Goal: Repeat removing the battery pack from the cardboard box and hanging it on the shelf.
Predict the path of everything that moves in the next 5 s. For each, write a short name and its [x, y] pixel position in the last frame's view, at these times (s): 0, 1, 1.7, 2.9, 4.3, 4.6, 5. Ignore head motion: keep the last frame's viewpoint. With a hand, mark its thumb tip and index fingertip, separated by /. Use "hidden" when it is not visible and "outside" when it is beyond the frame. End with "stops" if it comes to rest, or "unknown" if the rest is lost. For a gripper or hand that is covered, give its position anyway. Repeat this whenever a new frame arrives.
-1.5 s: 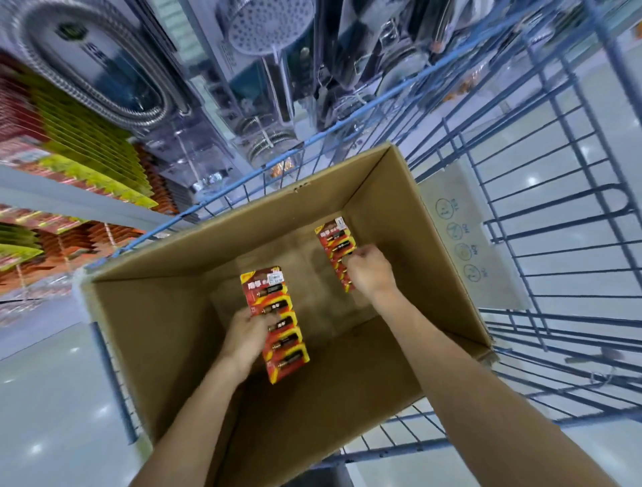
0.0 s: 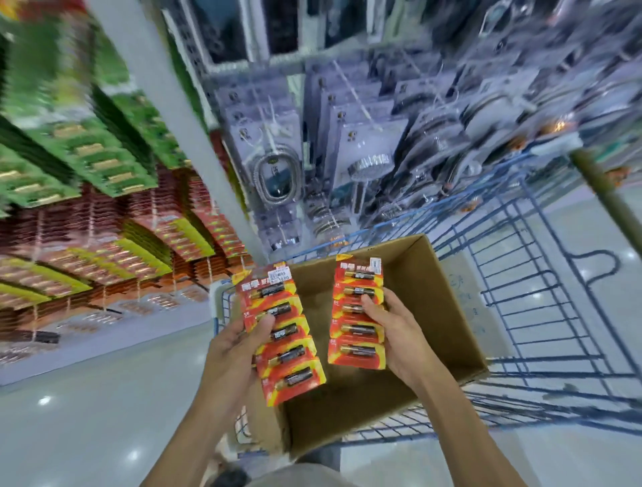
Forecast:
red and yellow battery pack: [357, 312] outside outside outside hidden hidden hidden
left hand: [270, 318]/[274, 308] outside unknown
right hand: [363, 300]/[361, 290] outside outside outside unknown

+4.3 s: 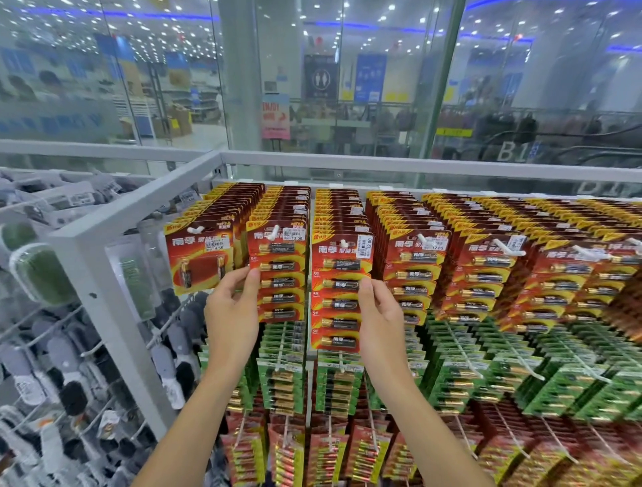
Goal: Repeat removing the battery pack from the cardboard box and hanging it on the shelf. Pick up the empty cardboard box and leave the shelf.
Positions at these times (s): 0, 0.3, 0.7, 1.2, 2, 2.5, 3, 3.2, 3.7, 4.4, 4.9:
left hand: [254, 269]/[255, 264] [244, 290]/[252, 282] [309, 398]/[320, 400] outside outside outside outside outside outside outside unknown
right hand: [364, 277]/[348, 281] [367, 299]/[357, 299] [430, 415]/[420, 412] outside unknown

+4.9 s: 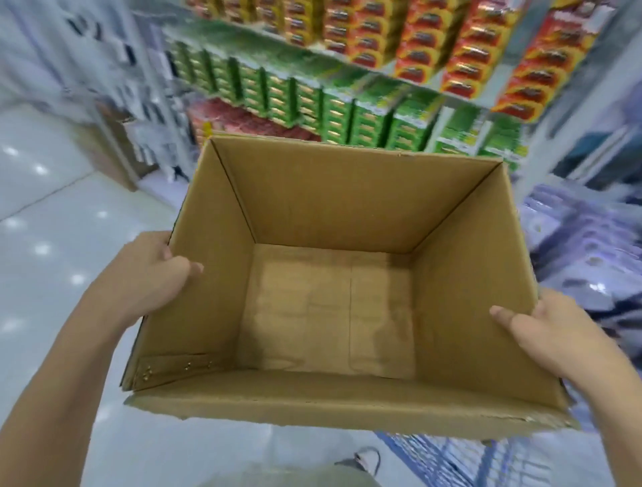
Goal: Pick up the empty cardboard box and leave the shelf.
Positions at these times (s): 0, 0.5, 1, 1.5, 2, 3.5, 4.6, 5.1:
open brown cardboard box: [339, 296] [72, 382] outside hidden hidden hidden hidden hidden
left hand: [203, 269]/[202, 267] outside unknown
right hand: [489, 309]/[506, 327] [148, 321]/[180, 309] outside unknown

